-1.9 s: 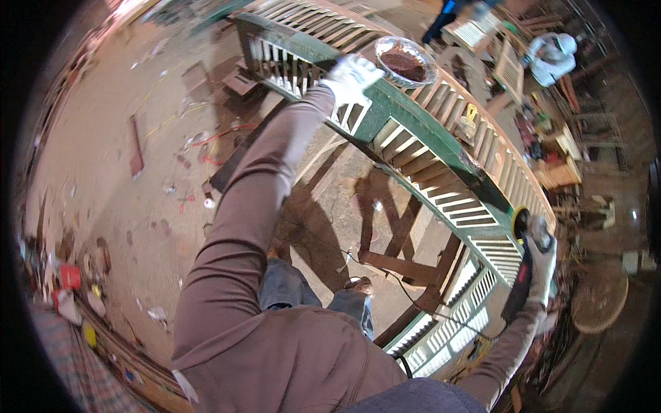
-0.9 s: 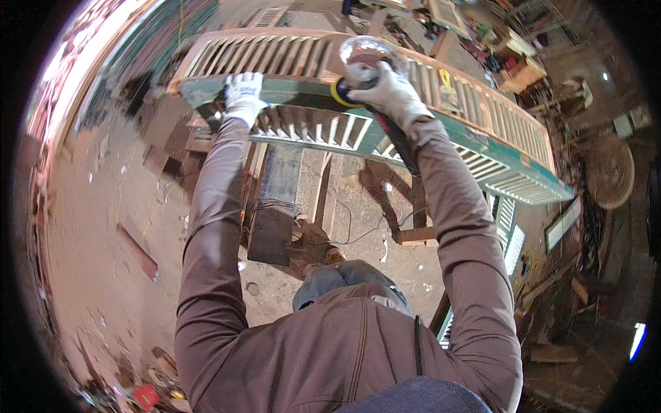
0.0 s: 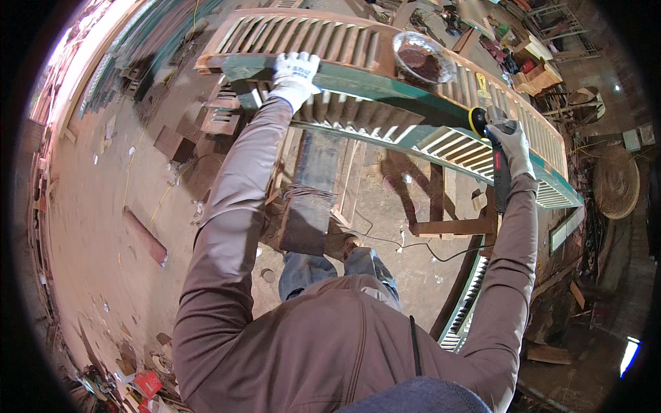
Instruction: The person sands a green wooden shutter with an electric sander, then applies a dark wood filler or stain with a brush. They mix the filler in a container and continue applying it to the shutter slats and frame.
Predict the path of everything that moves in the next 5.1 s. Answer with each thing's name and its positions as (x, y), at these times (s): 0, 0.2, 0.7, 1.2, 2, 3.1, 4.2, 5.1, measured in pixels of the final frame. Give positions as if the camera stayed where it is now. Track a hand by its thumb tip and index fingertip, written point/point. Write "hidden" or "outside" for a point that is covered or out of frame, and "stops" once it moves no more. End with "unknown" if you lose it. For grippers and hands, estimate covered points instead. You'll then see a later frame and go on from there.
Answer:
electric sander with yellow disc: (498, 150) (464, 131) (384, 97) (354, 88) (330, 79) (229, 69) (213, 71) (398, 317)
left hand: (313, 91)/(313, 61) (303, 88)/(304, 60) (251, 83)/(248, 53) (259, 80)/(246, 59) (271, 81)/(258, 63) (268, 80)/(255, 65) (273, 76)/(264, 64) (257, 83)/(227, 53)
right hand: (488, 128)/(505, 125) (456, 109)/(475, 102) (381, 82)/(420, 65) (360, 80)/(396, 59) (354, 71)/(385, 54) (249, 65)/(287, 31) (231, 67)/(263, 39) (423, 304)/(420, 299)

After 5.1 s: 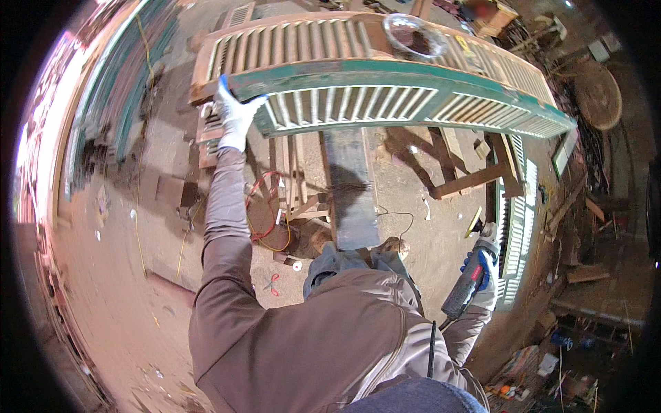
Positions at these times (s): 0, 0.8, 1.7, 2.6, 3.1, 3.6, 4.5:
electric sander with yellow disc: (473, 271) (525, 278) (368, 197) (330, 230) (337, 233) (364, 211) (364, 211)
metal bowl of brown filler: (414, 37) (414, 37) (414, 37) (414, 37) (414, 37) (414, 37) (463, 42)
putty knife with yellow handle: (467, 51) (467, 51) (467, 51) (467, 51) (467, 51) (468, 53) (538, 46)
left hand: (270, 96)/(228, 74) (485, 237)/(478, 221) (392, 213)/(366, 214) (352, 235)/(328, 238) (360, 229)/(336, 252) (418, 164)/(403, 170) (448, 45)/(440, 43)
right hand: (485, 254)/(479, 251) (542, 273)/(532, 263) (457, 192)/(455, 175) (521, 76)/(519, 69) (460, 51)/(465, 53) (461, 58)/(462, 58) (513, 54)/(511, 48)

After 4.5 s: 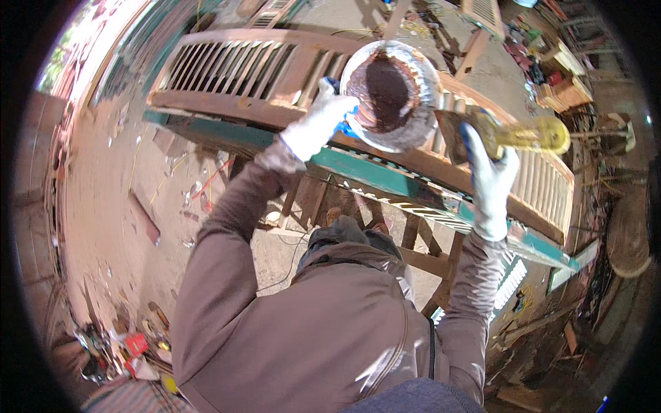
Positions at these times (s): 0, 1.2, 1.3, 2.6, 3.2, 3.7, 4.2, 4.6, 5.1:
metal bowl of brown filler: (390, 95) (483, 195) (484, 194) (499, 206) (493, 218) (496, 215) (495, 217) (449, 142) (437, 144)
putty knife with yellow handle: (501, 136) (517, 238) (520, 236) (546, 249) (543, 241) (550, 261) (549, 279) (522, 282) (509, 272)
left hand: (352, 98)/(351, 91) (445, 211)/(452, 148) (445, 213)/(453, 149) (459, 221)/(475, 161) (461, 230)/(475, 165) (471, 225)/(474, 163) (468, 226)/(476, 164) (402, 173)/(410, 152) (391, 169)/(396, 152)
right hand: (470, 135)/(475, 123) (494, 210)/(505, 196) (499, 210)/(510, 198) (521, 224)/(532, 214) (520, 223)/(522, 214) (530, 245)/(537, 236) (538, 264)/(546, 258) (519, 269)/(527, 261) (502, 260)/(513, 249)

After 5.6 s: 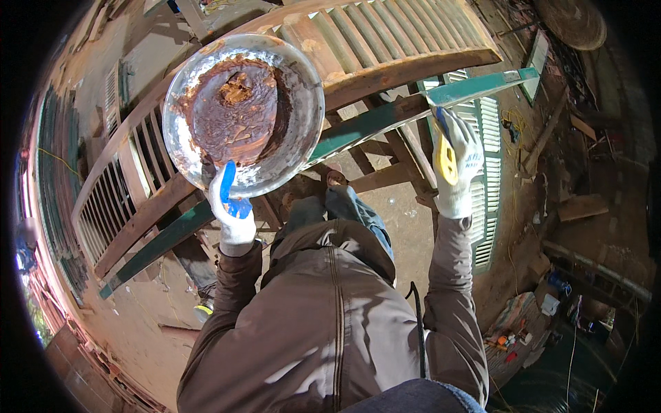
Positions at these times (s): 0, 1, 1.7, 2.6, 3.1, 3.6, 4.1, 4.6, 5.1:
metal bowl of brown filler: (244, 115) (279, 110) (343, 131) (260, 104) (262, 107) (262, 108) (255, 110) (266, 107) (271, 110)
putty knife with yellow handle: (442, 142) (426, 148) (431, 109) (453, 145) (461, 137) (447, 144) (423, 159) (447, 155) (439, 167)
left hand: (225, 187)/(224, 164) (251, 181)/(232, 154) (318, 182)/(257, 124) (257, 176)/(242, 157) (252, 182)/(244, 161) (258, 185)/(244, 162) (252, 185)/(239, 167) (249, 188)/(248, 166) (263, 187)/(249, 170)
right hand: (440, 129)/(444, 109) (414, 143)/(416, 119) (389, 110)/(395, 90) (456, 134)/(461, 112) (460, 126)/(464, 107) (450, 130)/(451, 110) (429, 143)/(427, 125) (435, 143)/(437, 121) (445, 142)/(451, 130)

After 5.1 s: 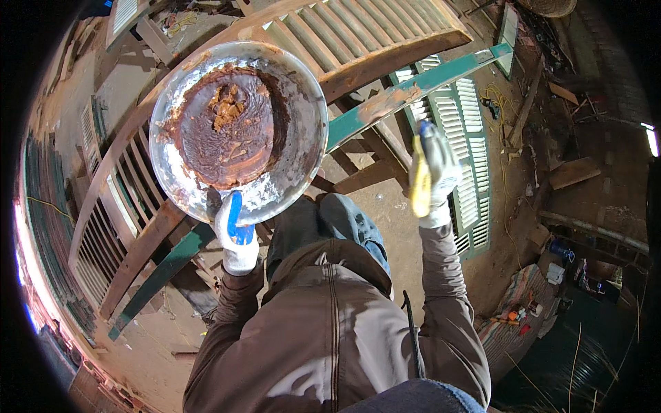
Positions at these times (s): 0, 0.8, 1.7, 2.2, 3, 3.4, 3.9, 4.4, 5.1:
metal bowl of brown filler: (239, 133) (297, 99) (517, 122) (481, 94) (324, 94) (172, 158) (173, 155) (170, 147) (173, 162)
putty knife with yellow handle: (419, 167) (481, 161) (530, 135) (554, 101) (520, 71) (523, 68) (525, 60) stops
left hand: (242, 213)/(226, 198) (285, 177)/(261, 143) (502, 141)/(492, 92) (475, 129)/(456, 100) (345, 183)/(324, 167) (196, 193)/(176, 196) (195, 195)/(178, 188) (186, 195)/(173, 184) (193, 215)/(180, 200)
right hand: (423, 140)/(428, 127) (444, 137)/(450, 119) (524, 128)/(521, 118) (542, 88)/(542, 81) (519, 69)/(518, 56) (521, 65)/(520, 55) (518, 60)/(517, 55) (519, 57)/(517, 51) (518, 61)/(520, 59)

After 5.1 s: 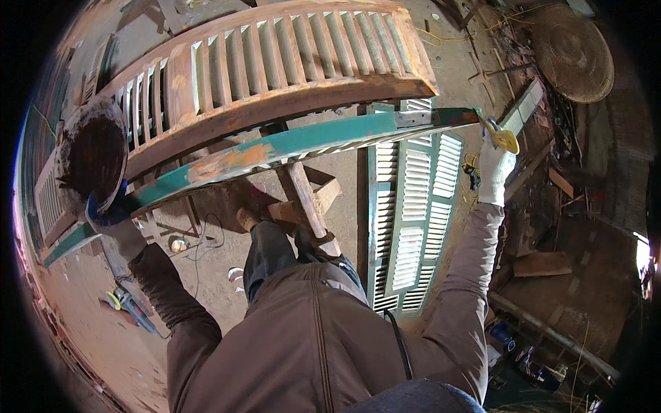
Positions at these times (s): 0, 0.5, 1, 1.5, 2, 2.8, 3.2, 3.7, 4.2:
metal bowl of brown filler: (93, 160) (95, 164) (70, 199) (92, 318) (47, 240) (52, 217) (54, 213) (50, 220) (46, 227)
putty knife with yellow handle: (497, 134) (487, 118) (310, 130) (58, 243) (89, 243) (79, 225) (66, 226) (67, 225) (64, 230)
left hand: (95, 205)/(93, 190) (101, 203)/(97, 190) (78, 234)/(82, 207) (107, 337)/(101, 327) (50, 267)/(49, 254) (50, 242)/(50, 241) stops
right hand: (486, 129)/(490, 127) (462, 110)/(464, 104) (282, 133)/(286, 101) (60, 243)/(58, 220) (86, 238)/(77, 237) (84, 227)/(79, 230) (71, 232)/(66, 234) (70, 228)/(67, 231) (71, 234)/(67, 235)

